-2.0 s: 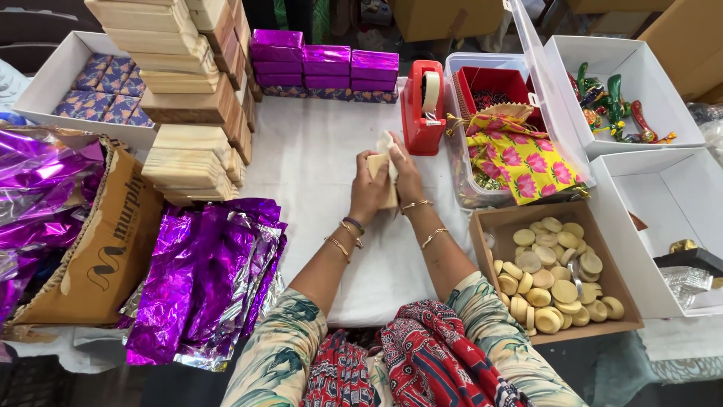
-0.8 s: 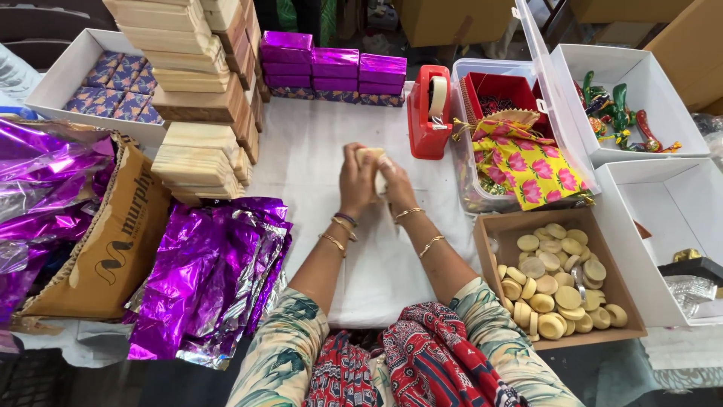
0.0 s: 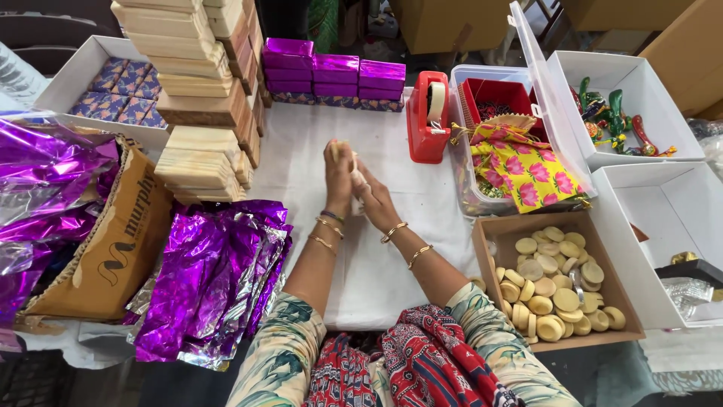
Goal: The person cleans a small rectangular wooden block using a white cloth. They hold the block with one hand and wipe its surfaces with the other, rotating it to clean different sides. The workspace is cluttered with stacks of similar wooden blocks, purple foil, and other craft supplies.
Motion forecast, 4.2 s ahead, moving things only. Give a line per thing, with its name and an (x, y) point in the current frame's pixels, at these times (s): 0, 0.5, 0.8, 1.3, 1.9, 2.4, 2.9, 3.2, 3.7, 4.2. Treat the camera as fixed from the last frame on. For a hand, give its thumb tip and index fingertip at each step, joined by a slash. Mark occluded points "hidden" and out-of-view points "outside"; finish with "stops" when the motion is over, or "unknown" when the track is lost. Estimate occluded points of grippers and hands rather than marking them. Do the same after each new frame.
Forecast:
small rectangular wooden block: (343, 162) (350, 168) (370, 179) (356, 174) (351, 173) (352, 170) (380, 183) (355, 175) (350, 169) (389, 198)
white wiping cloth: (358, 181) (359, 168) (374, 159) (361, 164) (356, 172) (361, 163) (390, 161) (362, 162) (359, 164) (399, 160)
left hand: (342, 145)/(338, 139) (333, 147)/(358, 155) (360, 156)/(377, 160) (346, 151)/(368, 149) (339, 150)/(363, 152) (338, 148)/(364, 148) (372, 157)/(390, 162) (348, 155)/(370, 149) (336, 151)/(355, 152) (386, 170)/(397, 173)
right hand: (358, 177)/(359, 155) (366, 174)/(370, 147) (373, 170)/(377, 141) (361, 182)/(358, 154) (355, 185)/(352, 156) (369, 176)/(375, 148) (401, 164)/(413, 137) (359, 187)/(354, 159) (369, 179)/(369, 152) (408, 159)/(427, 135)

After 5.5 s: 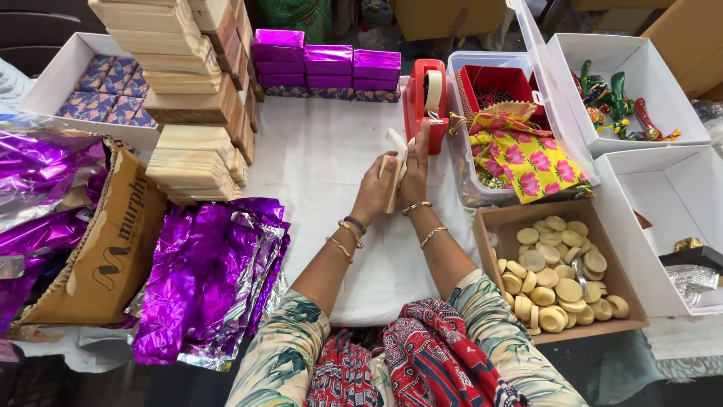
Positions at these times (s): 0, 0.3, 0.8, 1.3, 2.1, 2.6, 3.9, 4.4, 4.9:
small rectangular wooden block: (392, 184) (341, 163) (373, 174) (390, 185) (366, 171) (380, 169) (393, 172) stops
white wiping cloth: (398, 151) (347, 171) (381, 156) (395, 156) (373, 158) (390, 152) (376, 171) stops
left hand: (392, 159)/(397, 155) (321, 143)/(335, 137) (361, 150)/(379, 157) (388, 159)/(396, 170) (354, 148)/(367, 152) (388, 157)/(380, 155) (375, 184)/(373, 174) (376, 183)/(375, 182) (370, 180)/(369, 176)
right hand: (412, 146)/(418, 125) (351, 178)/(345, 150) (397, 155)/(407, 131) (406, 147)/(406, 125) (385, 157)/(392, 132) (399, 151)/(389, 135) (365, 168)/(364, 156) (368, 170)/(372, 165) (368, 170)/(373, 167)

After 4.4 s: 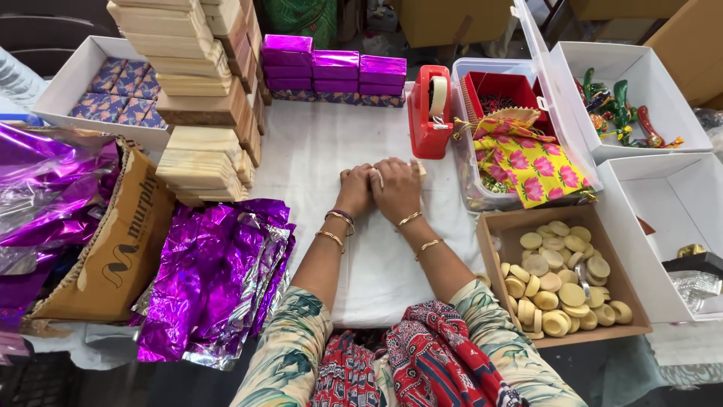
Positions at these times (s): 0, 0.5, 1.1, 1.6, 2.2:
white wiping cloth: (378, 176) (378, 178) (371, 173) (380, 175) (408, 167)
left hand: (379, 185)/(379, 184) (374, 182)/(373, 178) (375, 181)/(376, 163) (381, 181)/(374, 173) (391, 196)/(373, 179)
right hand: (372, 172)/(377, 167) (372, 172)/(377, 169) (370, 172)/(372, 161) (369, 171)/(375, 166) (399, 159)/(404, 162)

